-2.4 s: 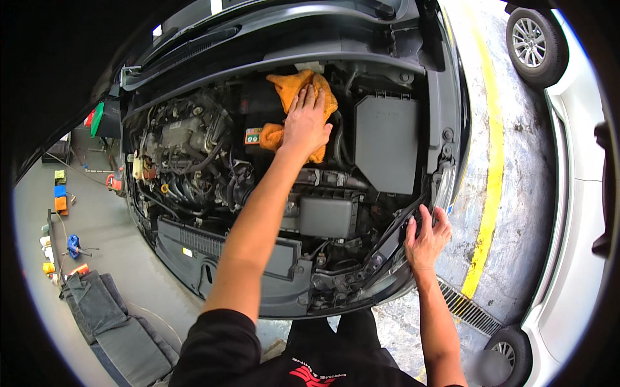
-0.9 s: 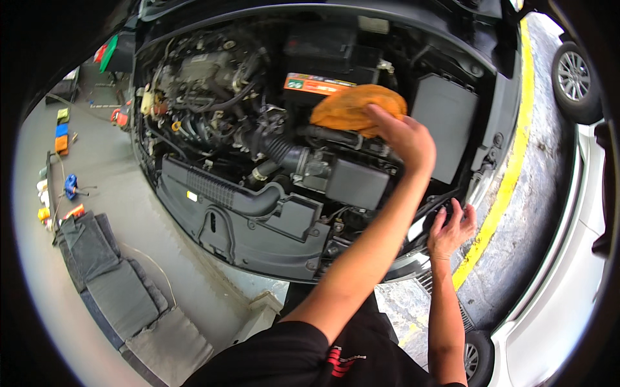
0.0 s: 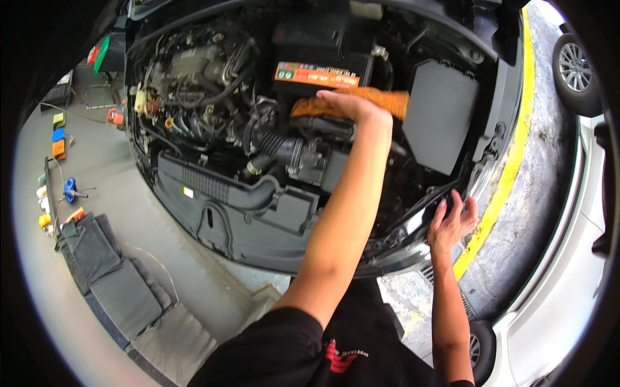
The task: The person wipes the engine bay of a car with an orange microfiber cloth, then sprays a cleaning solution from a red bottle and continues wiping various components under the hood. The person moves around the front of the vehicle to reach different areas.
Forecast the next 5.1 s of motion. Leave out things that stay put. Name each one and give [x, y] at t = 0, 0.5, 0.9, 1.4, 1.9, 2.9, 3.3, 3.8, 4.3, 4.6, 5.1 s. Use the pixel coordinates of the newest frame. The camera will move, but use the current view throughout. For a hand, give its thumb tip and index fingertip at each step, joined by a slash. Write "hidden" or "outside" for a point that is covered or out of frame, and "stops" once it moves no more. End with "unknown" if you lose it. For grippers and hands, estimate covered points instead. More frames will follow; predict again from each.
orange microfiber cloth: [356, 102] [304, 91] [334, 69] [337, 72] [344, 83] [268, 81] [279, 85] [306, 53] [314, 43] [331, 78] [297, 78]
left hand: [314, 95]/[330, 91] [264, 92]/[301, 68] [358, 100]/[350, 85] [357, 107]/[353, 81] [339, 122]/[345, 109] [258, 45]/[274, 51] [272, 64]/[278, 76] [346, 28]/[339, 18] [337, 53]/[333, 34] [356, 112]/[346, 89] [286, 62]/[287, 54]

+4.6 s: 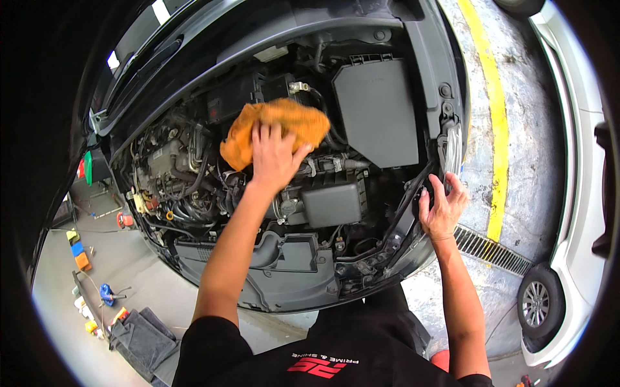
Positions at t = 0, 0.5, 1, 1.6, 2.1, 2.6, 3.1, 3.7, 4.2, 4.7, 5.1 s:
orange microfiber cloth: [274, 129] [241, 147] [266, 111] [440, 230] [368, 39] [368, 73] [236, 78] [296, 133] [140, 176] [154, 210] [170, 250]
left hand: [310, 147]/[292, 131] [224, 140]/[225, 131] [303, 89]/[294, 74] [345, 264]/[331, 226] [255, 273]/[243, 266] [267, 270]/[252, 268] [274, 267]/[254, 265] [234, 273]/[222, 273] [217, 274]/[207, 271] stops
right hand: [425, 193]/[433, 176] [425, 192]/[432, 175] [429, 187]/[436, 171] [471, 223]/[454, 210] [357, 52]/[366, 30] [385, 80]/[388, 60] [221, 99]/[218, 84] [280, 102]/[277, 79] [128, 177]/[121, 161] [154, 211]/[148, 205] [168, 250]/[163, 243]

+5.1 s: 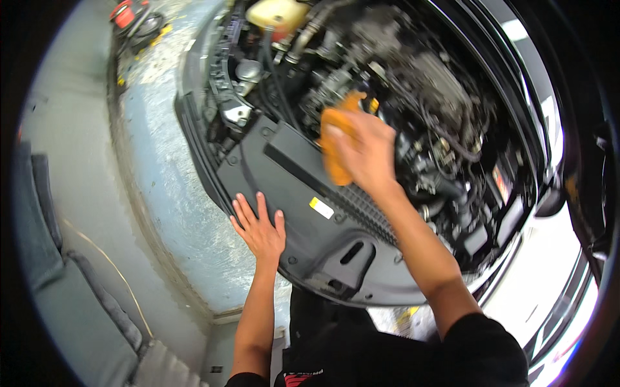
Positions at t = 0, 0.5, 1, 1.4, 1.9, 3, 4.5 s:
orange microfiber cloth: [339, 140] [359, 199] [396, 259] [389, 300] [364, 321] [100, 165] hidden
left hand: [278, 212]/[259, 194] [273, 206]/[255, 189] [290, 266]/[274, 247] [258, 321]/[248, 315] [196, 303]/[193, 296] [68, 162]/[80, 147] unknown
right hand: [331, 133]/[335, 115] [350, 208]/[363, 183] [396, 263]/[411, 249] [416, 286]/[412, 275] [422, 313]/[389, 304] [120, 117]/[125, 115] unknown

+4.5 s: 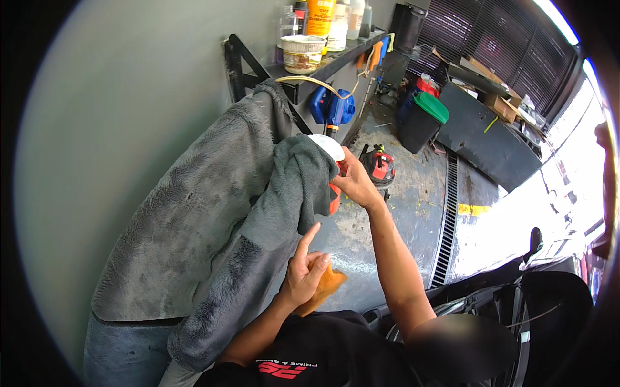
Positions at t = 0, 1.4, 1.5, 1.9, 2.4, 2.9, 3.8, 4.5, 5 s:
orange microfiber cloth: [323, 288] [392, 325] [411, 320] [462, 295] [459, 290] [469, 302] [457, 302] [511, 314] [502, 320]
red-orange spray bottle with white trigger: [333, 184] outside [406, 379] [439, 336] [445, 332] [447, 331] [468, 362] [468, 342] [452, 366]
left hand: [325, 256]/[313, 227] [403, 307]/[402, 307] [416, 306]/[416, 307] [466, 275]/[469, 283] [463, 279]/[462, 285] [468, 317]/[478, 310] [463, 294]/[462, 297] [504, 318]/[504, 317] [498, 323]/[498, 322]
right hand: [325, 175]/[324, 153] [425, 374]/[427, 377] [437, 363]/[438, 365] [467, 316]/[469, 318] [471, 308]/[470, 312] [470, 315]/[470, 317] [496, 346]/[497, 348] [490, 337]/[489, 340] [466, 364]/[466, 368]

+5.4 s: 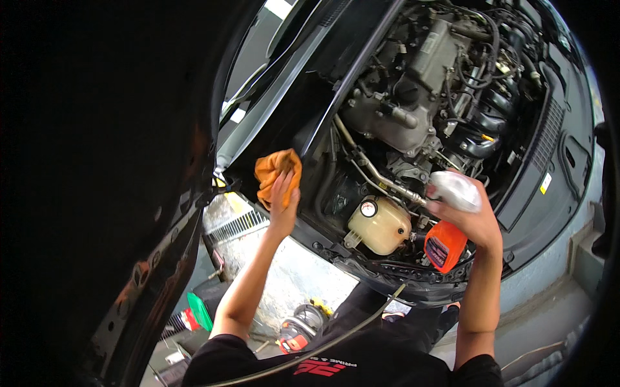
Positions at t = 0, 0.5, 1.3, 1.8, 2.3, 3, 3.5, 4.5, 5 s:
orange microfiber cloth: [277, 175] [277, 201] [307, 191] [306, 174] [302, 217] [394, 335] [407, 227] [322, 74] [316, 80]
red-orange spray bottle with white trigger: [447, 235] [418, 169] [434, 232] [417, 243] [410, 170] [490, 128] [547, 238] [596, 156] [596, 128]
left hand: [299, 191]/[293, 173] [300, 210]/[295, 196] [328, 195]/[314, 172] [331, 187]/[319, 159] [300, 227]/[297, 211] [361, 342]/[374, 322] [387, 245]/[378, 222] [340, 36]/[319, 55] [323, 55]/[308, 77]
right hand: [427, 212]/[432, 194] [381, 113]/[385, 111] [407, 182]/[412, 174] [384, 206]/[389, 197] [370, 121]/[373, 114] [462, 63]/[461, 55] [554, 197]/[551, 182] [595, 138]/[589, 128] unknown

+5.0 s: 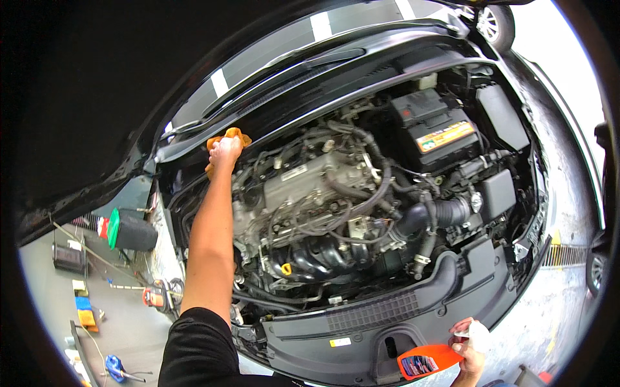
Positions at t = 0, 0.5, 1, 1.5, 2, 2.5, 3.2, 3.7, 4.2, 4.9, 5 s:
orange microfiber cloth: [227, 147] [370, 73] [337, 96] [219, 162] [289, 292] [453, 368] [537, 277] [558, 186] [552, 173] [359, 100] [375, 86]
red-orange spray bottle with white trigger: [434, 359] [435, 347] [431, 359] outside outside hidden hidden hidden [582, 110] [499, 45] [515, 46]
left hand: [240, 133]/[229, 140] [370, 93]/[362, 83] [351, 113]/[365, 92] [228, 184]/[231, 170] [241, 293]/[250, 259] [452, 361]/[468, 344] [534, 263]/[538, 252] [554, 179]/[551, 169] [555, 191]/[541, 177] [386, 68]/[367, 79] [407, 65]/[389, 72]
right hand: [454, 348]/[461, 329] [458, 338]/[463, 319] [453, 348]/[458, 331] [444, 383]/[456, 367] outside unknown

